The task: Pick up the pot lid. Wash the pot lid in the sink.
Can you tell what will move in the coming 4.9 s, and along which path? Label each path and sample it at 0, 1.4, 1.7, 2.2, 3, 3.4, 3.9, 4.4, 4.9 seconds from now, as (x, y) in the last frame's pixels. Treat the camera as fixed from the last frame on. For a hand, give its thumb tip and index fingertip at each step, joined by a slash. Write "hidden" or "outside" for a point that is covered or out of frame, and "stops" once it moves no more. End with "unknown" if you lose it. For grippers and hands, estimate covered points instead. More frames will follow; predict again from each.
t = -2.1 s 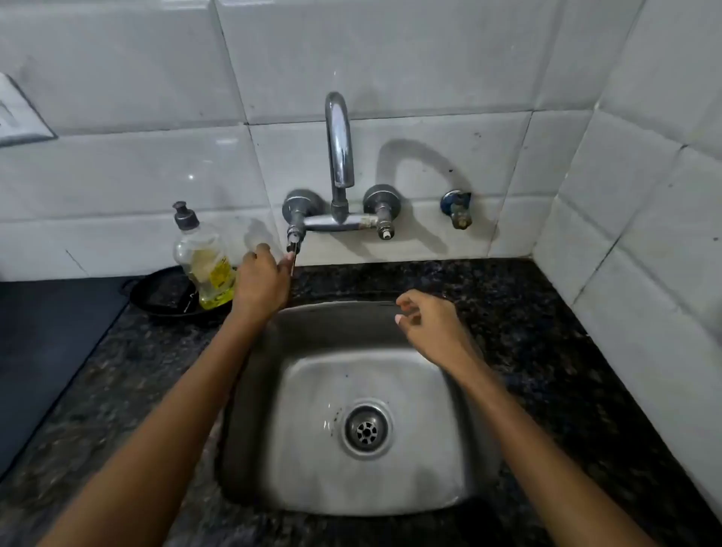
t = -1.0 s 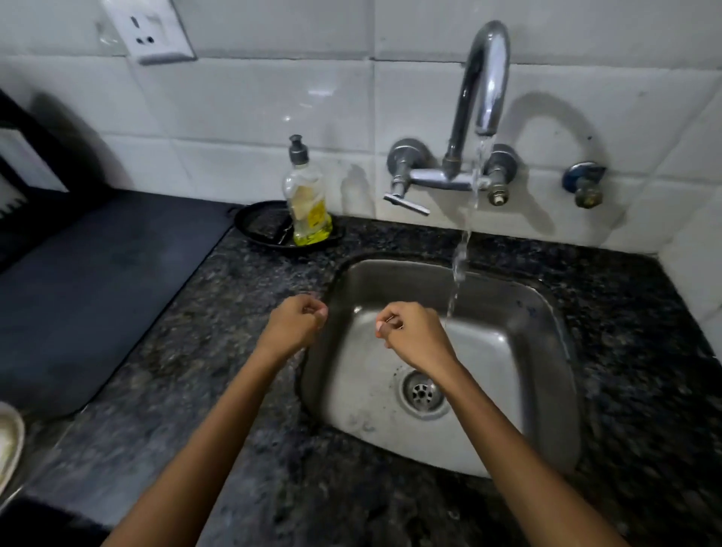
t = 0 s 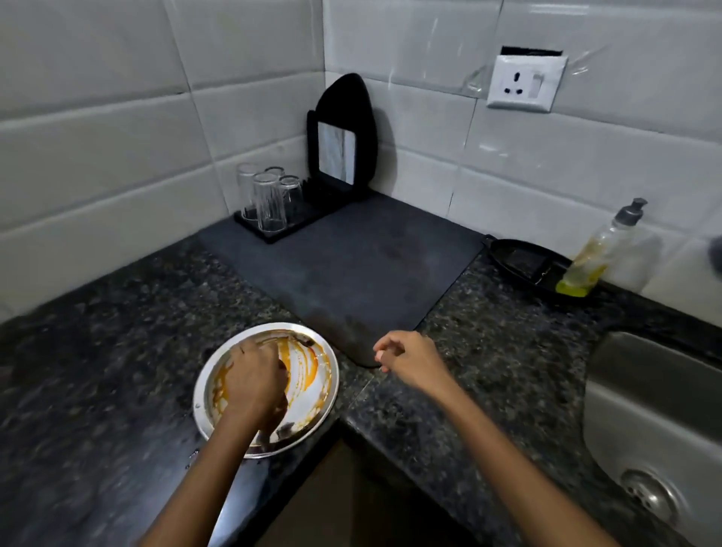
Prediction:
steel pot lid with black knob: (266, 389) (658, 395) (695, 441) (699, 469) (701, 458) (710, 464) (689, 451) (662, 423) (689, 439)
left hand: (282, 369)/(271, 357) outside (712, 402)/(721, 410) (706, 414)/outside (717, 406)/outside outside (708, 403)/outside (678, 388)/(678, 369) (706, 400)/(719, 385)
right hand: (378, 356)/(372, 356) outside outside outside outside outside outside outside outside

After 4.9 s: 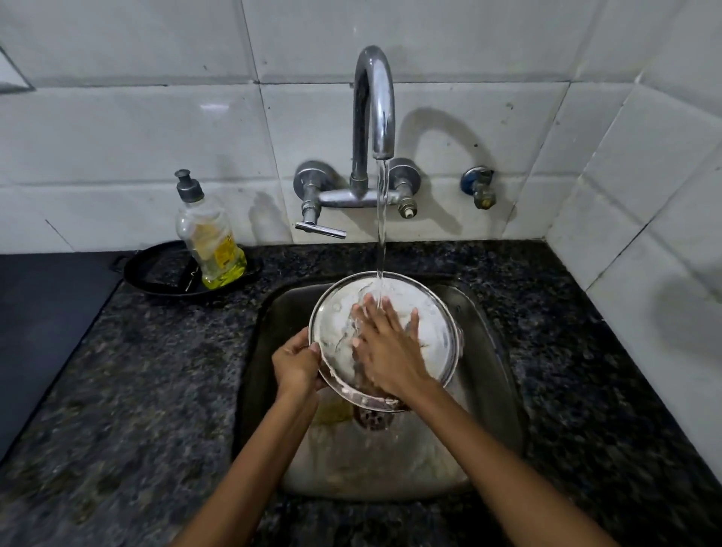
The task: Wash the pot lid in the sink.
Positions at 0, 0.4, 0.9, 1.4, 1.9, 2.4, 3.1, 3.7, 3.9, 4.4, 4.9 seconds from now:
steel pot lid with black knob: (384, 341) (356, 334) (387, 343) (369, 345) (363, 335) (361, 340) (366, 344) (355, 342) (364, 344) (354, 320) (378, 321)
left hand: (317, 347)/(322, 326) (297, 360)/(302, 338) (361, 290)/(359, 314) (366, 289)/(354, 308) (334, 300)/(350, 307) (342, 293)/(355, 301) (351, 318)/(364, 305) (329, 295)/(342, 291) (347, 310)/(350, 293) (311, 280)/(320, 300) (385, 263)/(395, 268)
right hand: (354, 339)/(353, 303) (369, 391)/(375, 358) (390, 289)/(383, 293) (352, 289)/(358, 284) (361, 269)/(372, 273) (377, 266)/(391, 277) (370, 228)/(360, 255) (341, 261)/(357, 264) (360, 260)/(376, 270) (363, 285)/(367, 279) (394, 304)/(383, 299)

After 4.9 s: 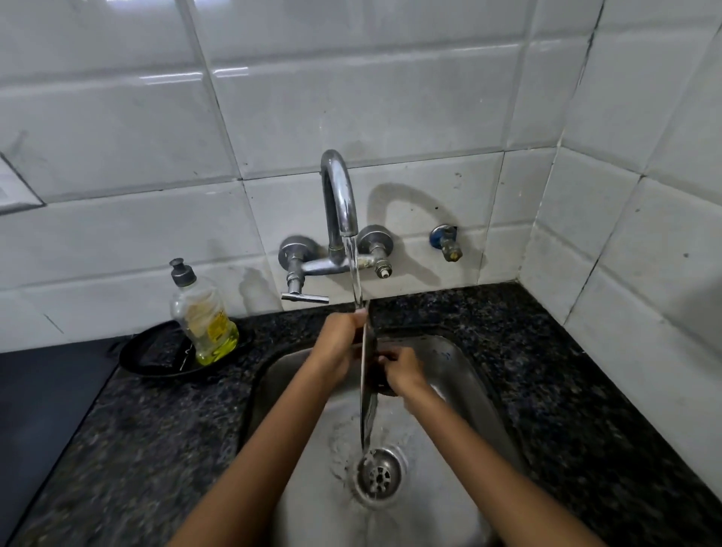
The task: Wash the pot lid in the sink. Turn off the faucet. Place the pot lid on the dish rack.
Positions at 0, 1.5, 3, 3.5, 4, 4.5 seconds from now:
steel pot lid with black knob: (368, 378) (356, 397) (360, 395) (360, 324) (362, 309) (362, 303)
left hand: (367, 321)/(376, 325) (294, 363)/(303, 369) (330, 364)/(331, 354) (312, 290)/(310, 288) (309, 271)/(305, 262) (308, 267)/(304, 257)
right hand: (381, 358)/(372, 355) (354, 344)/(366, 359) (406, 333)/(413, 298) (415, 306)/(419, 292) (420, 285)/(426, 267) (422, 282)/(420, 253)

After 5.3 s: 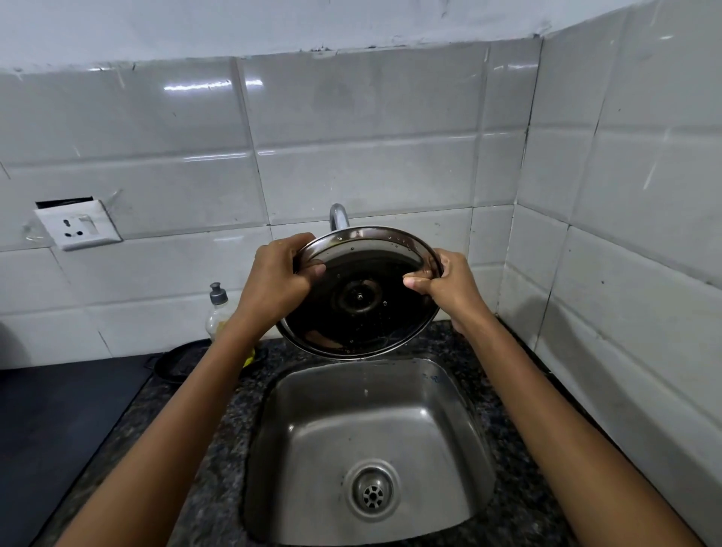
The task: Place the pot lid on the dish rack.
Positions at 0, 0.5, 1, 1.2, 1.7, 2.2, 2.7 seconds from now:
steel pot lid with black knob: (358, 293) (355, 371) (225, 403) (56, 408) outside outside outside
left hand: (322, 264)/(319, 263) (324, 352)/(329, 336) (162, 397)/(174, 399) outside outside outside outside
right hand: (401, 282)/(402, 260) (390, 382)/(404, 303) (290, 409)/(265, 407) (133, 402)/(118, 395) outside outside outside

